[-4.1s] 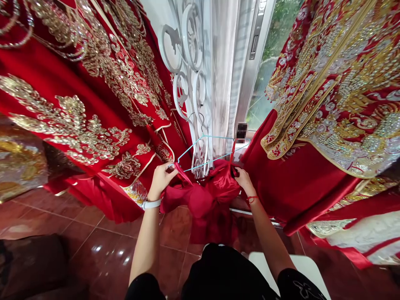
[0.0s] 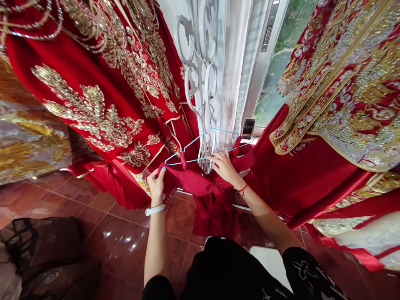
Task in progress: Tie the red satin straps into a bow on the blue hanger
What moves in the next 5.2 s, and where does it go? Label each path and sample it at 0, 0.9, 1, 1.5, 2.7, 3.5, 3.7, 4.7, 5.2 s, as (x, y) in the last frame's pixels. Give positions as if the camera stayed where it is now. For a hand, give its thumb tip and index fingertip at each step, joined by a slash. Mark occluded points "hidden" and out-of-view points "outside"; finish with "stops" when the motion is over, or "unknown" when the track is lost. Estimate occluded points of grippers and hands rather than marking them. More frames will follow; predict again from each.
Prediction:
red satin dress: (211, 188) (210, 190) (209, 195) (211, 194) (217, 187) (220, 186) (221, 187) (212, 189) (212, 189)
left hand: (165, 168)/(166, 171) (173, 152)/(174, 157) (173, 152)/(174, 156) (188, 159)/(184, 151) (240, 150)/(237, 137) (238, 150)/(238, 149) (235, 150)/(238, 146) unknown
right hand: (213, 163)/(203, 158) (182, 160)/(178, 160) (181, 161)/(178, 161) (186, 161)/(182, 162) (253, 150)/(250, 150) (249, 136)/(247, 134) (244, 141)/(242, 139) unknown

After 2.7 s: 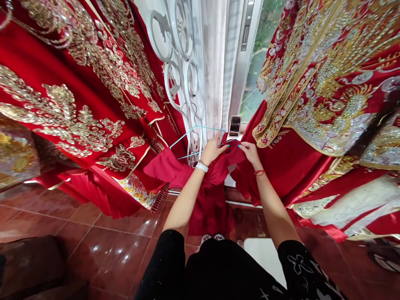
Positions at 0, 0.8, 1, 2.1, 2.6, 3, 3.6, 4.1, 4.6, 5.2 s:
red satin dress: (208, 185) (211, 183) (212, 185) (203, 187) (203, 187) (203, 187) (203, 188) (203, 187) (202, 183) (204, 199)
light blue wire hanger: (199, 141) (197, 142) (197, 141) (198, 142) (198, 142) (198, 142) (195, 142) (195, 142) (189, 145) (189, 145)
left hand: (226, 146)/(223, 134) (224, 147)/(225, 146) (222, 147)/(225, 143) unknown
right hand: (238, 146)/(236, 146) (234, 132)/(232, 131) (229, 138)/(228, 136) unknown

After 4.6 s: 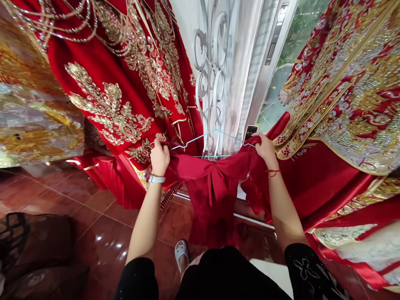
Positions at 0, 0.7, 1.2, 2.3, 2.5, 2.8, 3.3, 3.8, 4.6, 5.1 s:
red satin dress: (212, 187) (212, 205) (214, 207) (215, 208) (214, 205) (213, 207) (214, 208) (207, 207) (206, 205) (209, 201)
left hand: (165, 148)/(164, 142) (177, 178)/(178, 175) (186, 185)/(187, 179) (190, 185)/(176, 174) (186, 185)/(177, 176) (186, 182)/(175, 174) (182, 183)/(181, 188) (178, 181)/(179, 186) (180, 170)/(175, 165) (193, 158)/(189, 155)
right hand: (257, 145)/(250, 136) (245, 168)/(240, 165) (244, 170)/(238, 167) (249, 170)/(247, 172) (251, 170)/(249, 175) (246, 169)/(245, 173) unknown

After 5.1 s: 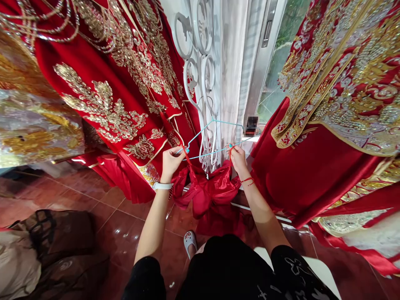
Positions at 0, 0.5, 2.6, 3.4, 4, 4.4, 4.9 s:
red satin dress: (211, 193) (212, 194) (220, 188) (217, 196) (212, 199) (212, 197) (211, 193)
left hand: (189, 152)/(186, 149) (189, 154)/(188, 150) (186, 158)/(176, 147) (183, 204)/(185, 202) (172, 168)/(176, 171) (176, 174)/(177, 169) (182, 162)/(180, 158)
right hand: (227, 147)/(228, 147) (228, 148)/(229, 148) (247, 136)/(245, 128) (217, 158)/(215, 157) (190, 164)/(191, 167) (192, 167)/(190, 170) (192, 171)/(191, 174)

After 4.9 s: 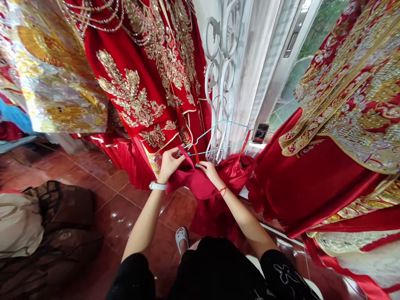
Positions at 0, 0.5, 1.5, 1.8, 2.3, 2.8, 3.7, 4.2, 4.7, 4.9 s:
red satin dress: (211, 188) (212, 187) (213, 188) (215, 182) (218, 190) (222, 187) (225, 188) (228, 186) (225, 185) (225, 187)
left hand: (189, 154)/(187, 150) (196, 151)/(195, 151) (197, 151)/(193, 154) (196, 147)/(194, 142) (241, 159)/(242, 153) (245, 158)/(245, 159) (248, 147)/(248, 146) (250, 148)/(250, 148) unknown
right hand: (196, 165)/(194, 167) (196, 164)/(194, 167) (202, 160)/(202, 156) (248, 163)/(249, 158) (247, 162)/(244, 162) (264, 152)/(265, 145) (278, 145)/(284, 137) (264, 138)/(269, 126) (250, 142)/(247, 139) (252, 145)/(247, 140)

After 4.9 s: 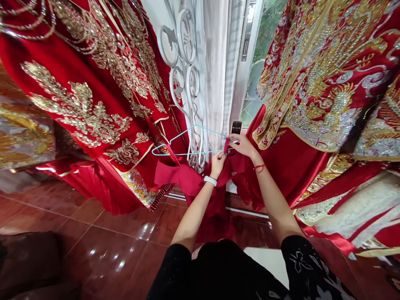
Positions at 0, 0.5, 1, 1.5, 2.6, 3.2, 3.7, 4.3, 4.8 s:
red satin dress: (212, 190) (205, 190) (197, 189) (198, 188) (203, 187) (210, 185) (214, 183) (215, 181) (218, 182)
light blue wire hanger: (194, 142) (196, 141) (198, 139) (204, 138) (200, 139) stops
left hand: (230, 155)/(229, 153) (180, 167)/(180, 163) (163, 164)/(162, 163) (161, 153)/(161, 150) (178, 150)/(175, 145) (225, 151)/(224, 151) (229, 147)/(227, 146) (228, 143)/(228, 143) (231, 145)/(228, 146)
right hand: (230, 144)/(225, 140) (229, 142)/(226, 138) (179, 160)/(174, 156) (178, 163)/(177, 161) (209, 151)/(208, 150) (238, 144)/(239, 145) (246, 138)/(245, 141) (243, 130)/(241, 131) (243, 133)/(242, 133)

